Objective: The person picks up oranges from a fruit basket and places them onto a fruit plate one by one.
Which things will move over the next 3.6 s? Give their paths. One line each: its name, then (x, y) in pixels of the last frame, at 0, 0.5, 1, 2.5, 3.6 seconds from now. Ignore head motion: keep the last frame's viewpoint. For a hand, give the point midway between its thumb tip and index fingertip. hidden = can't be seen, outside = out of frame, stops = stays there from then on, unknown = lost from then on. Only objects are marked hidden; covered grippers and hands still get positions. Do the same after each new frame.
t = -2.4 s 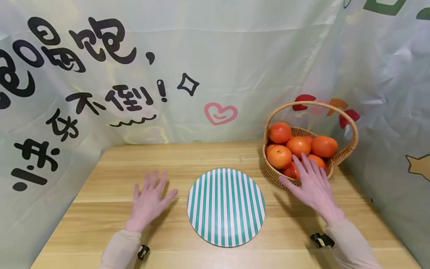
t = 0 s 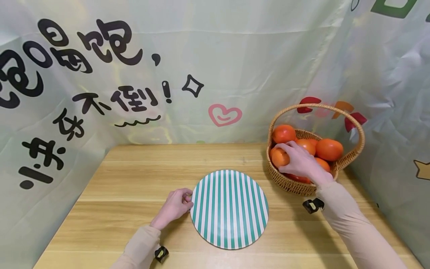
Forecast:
small orange: hidden (272, 158) (255, 162) (227, 177) (227, 177)

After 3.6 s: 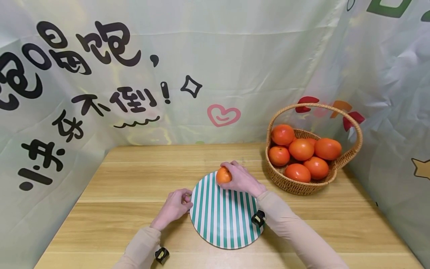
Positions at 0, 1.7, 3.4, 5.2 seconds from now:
right hand: (224, 177) (237, 164) unknown

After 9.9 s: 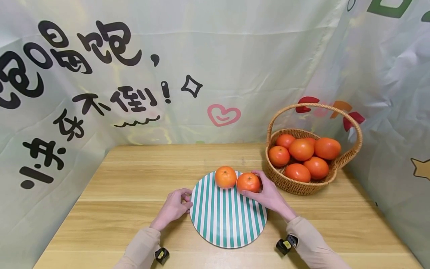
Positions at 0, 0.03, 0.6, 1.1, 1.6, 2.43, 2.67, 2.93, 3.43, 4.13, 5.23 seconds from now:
right hand: (251, 183) (251, 183) (250, 183) (250, 183) (251, 182) (251, 181) (250, 179) (249, 178) (255, 175) (272, 171) (301, 140)

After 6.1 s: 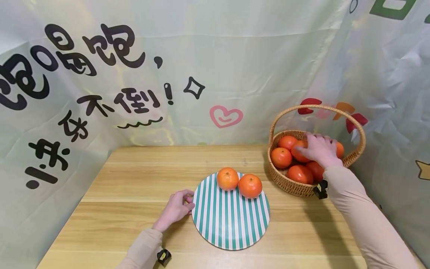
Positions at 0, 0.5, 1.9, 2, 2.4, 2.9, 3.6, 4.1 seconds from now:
large orange: (331, 150) (331, 150) (330, 145) (329, 144) (320, 143) (291, 150) (249, 161) (229, 174)
right hand: (306, 142) (321, 146) (326, 145) (326, 143) (318, 141) (286, 148) (244, 158) (223, 176)

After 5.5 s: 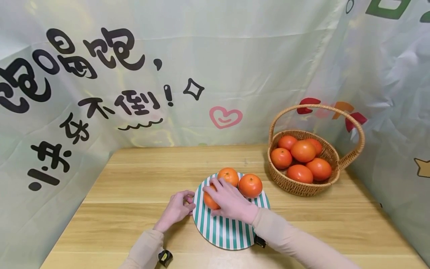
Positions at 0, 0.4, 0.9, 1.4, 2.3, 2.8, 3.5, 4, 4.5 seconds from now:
large orange: (214, 197) (214, 200) (212, 197) (209, 194) (208, 190) stops
right hand: (210, 203) (211, 203) (211, 201) (208, 197) (205, 191) (206, 191) (207, 191) (218, 186) (240, 171)

